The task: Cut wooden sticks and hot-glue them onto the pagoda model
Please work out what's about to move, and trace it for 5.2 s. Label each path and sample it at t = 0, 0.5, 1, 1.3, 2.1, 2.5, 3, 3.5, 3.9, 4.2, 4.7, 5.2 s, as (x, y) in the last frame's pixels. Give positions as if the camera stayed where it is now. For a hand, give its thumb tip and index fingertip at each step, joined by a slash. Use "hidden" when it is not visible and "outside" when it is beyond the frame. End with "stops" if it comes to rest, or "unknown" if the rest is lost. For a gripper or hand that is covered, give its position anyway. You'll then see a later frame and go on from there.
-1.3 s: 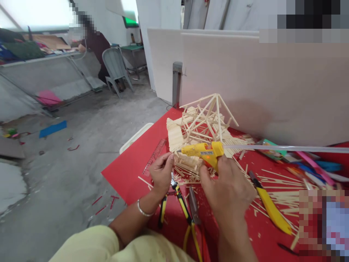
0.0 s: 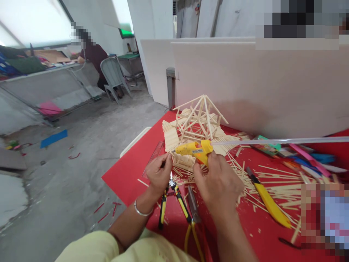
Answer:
yellow hot glue gun: (198, 150) (198, 150) (198, 150) (198, 149) (199, 150) (198, 150) (198, 150) (198, 149) (198, 149) (207, 148) (268, 219) (261, 240)
short wooden stick piece: (170, 154) (170, 153) (171, 152) (170, 152) (169, 152) (170, 152) (170, 152) (170, 152) (170, 152) (166, 156) (165, 177) (177, 189)
left hand: (170, 158)/(171, 155) (169, 159)/(171, 154) (170, 158)/(171, 154) (170, 158)/(171, 155) (169, 155)/(170, 155) (169, 155)/(170, 155) (169, 155)/(170, 155) (169, 155)/(170, 155) (169, 155)/(170, 155) (164, 157)/(165, 166) (165, 177)/(161, 186) (177, 190)/(179, 190)
right hand: (200, 161)/(209, 154) (201, 161)/(209, 153) (200, 160)/(208, 153) (200, 160)/(208, 153) (202, 161)/(210, 153) (202, 161)/(208, 153) (202, 161)/(208, 154) (201, 161)/(208, 153) (200, 161)/(209, 153) (202, 162)/(219, 153) (257, 241)/(276, 237) (260, 259)/outside

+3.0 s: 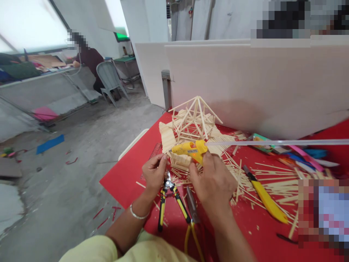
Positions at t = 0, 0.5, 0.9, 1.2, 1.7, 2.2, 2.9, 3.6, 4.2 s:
yellow hot glue gun: (194, 150) (194, 149) (194, 149) (202, 148) (263, 215) (260, 236) (254, 238) stops
scissors with yellow and red handles: (194, 220) (194, 220) (194, 220) (194, 220) (194, 220) (194, 220) (198, 224) (225, 242) (205, 225)
short wooden stick piece: (167, 154) (166, 153) (167, 153) (163, 157) (163, 178) (175, 190) (183, 197) (188, 195) (194, 194)
left hand: (166, 156)/(167, 156) (166, 156)/(167, 156) (166, 156)/(167, 156) (161, 158)/(162, 167) (162, 178)/(159, 188) (175, 191)/(177, 191) (182, 201)/(185, 202) (198, 207)/(197, 212) (196, 197)/(194, 194)
right hand: (198, 161)/(204, 153) (197, 161)/(204, 153) (196, 160)/(204, 153) (197, 162)/(213, 152) (253, 237)/(271, 232) (259, 256)/(272, 259) (206, 250)/(212, 224) (216, 248)/(220, 229) (198, 231)/(208, 217)

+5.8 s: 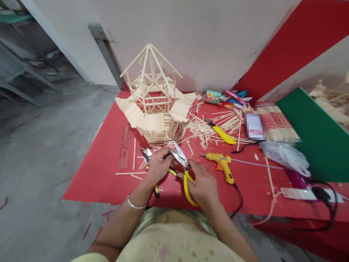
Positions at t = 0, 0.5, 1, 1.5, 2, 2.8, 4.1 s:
left hand: (174, 156)/(176, 158) (172, 156)/(177, 157) (177, 157)/(178, 156) (175, 154)/(172, 155) (174, 152)/(172, 150) (173, 153)/(169, 155) (171, 152)/(168, 153)

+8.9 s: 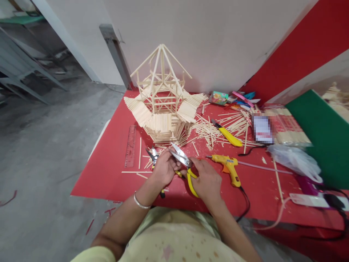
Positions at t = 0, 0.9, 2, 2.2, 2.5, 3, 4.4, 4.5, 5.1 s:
scissors with yellow and red handles: (190, 166) (188, 166) (198, 168) (198, 167) (197, 167) (194, 167) (189, 168) (186, 169) (182, 168)
left hand: (177, 150)/(174, 153) (176, 149)/(173, 154) (178, 150)/(175, 152) (179, 151)/(177, 151) (181, 153)/(179, 151) (182, 153)/(180, 154) (176, 155)/(176, 159) (173, 155)/(174, 161) (167, 155)/(168, 158)
right hand: (189, 169)/(191, 159) (188, 170)/(189, 160) (197, 174)/(201, 162) (196, 173)/(199, 161) (194, 174)/(198, 160) (191, 172)/(196, 159) (185, 174)/(189, 162) (183, 175)/(186, 163) (181, 172)/(183, 162)

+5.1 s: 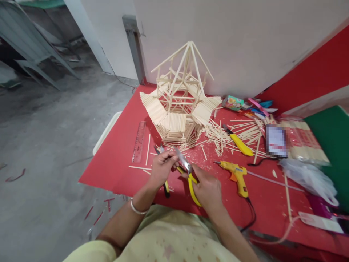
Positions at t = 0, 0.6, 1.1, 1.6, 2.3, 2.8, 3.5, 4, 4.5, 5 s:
left hand: (177, 156)/(178, 159) (178, 157)/(179, 160) (175, 157)/(177, 161) (176, 157)/(178, 162) (175, 157)/(177, 161) (176, 156)/(177, 160) (178, 157)/(178, 159) (180, 158)/(180, 161) (177, 158)/(180, 166) (177, 158)/(180, 163)

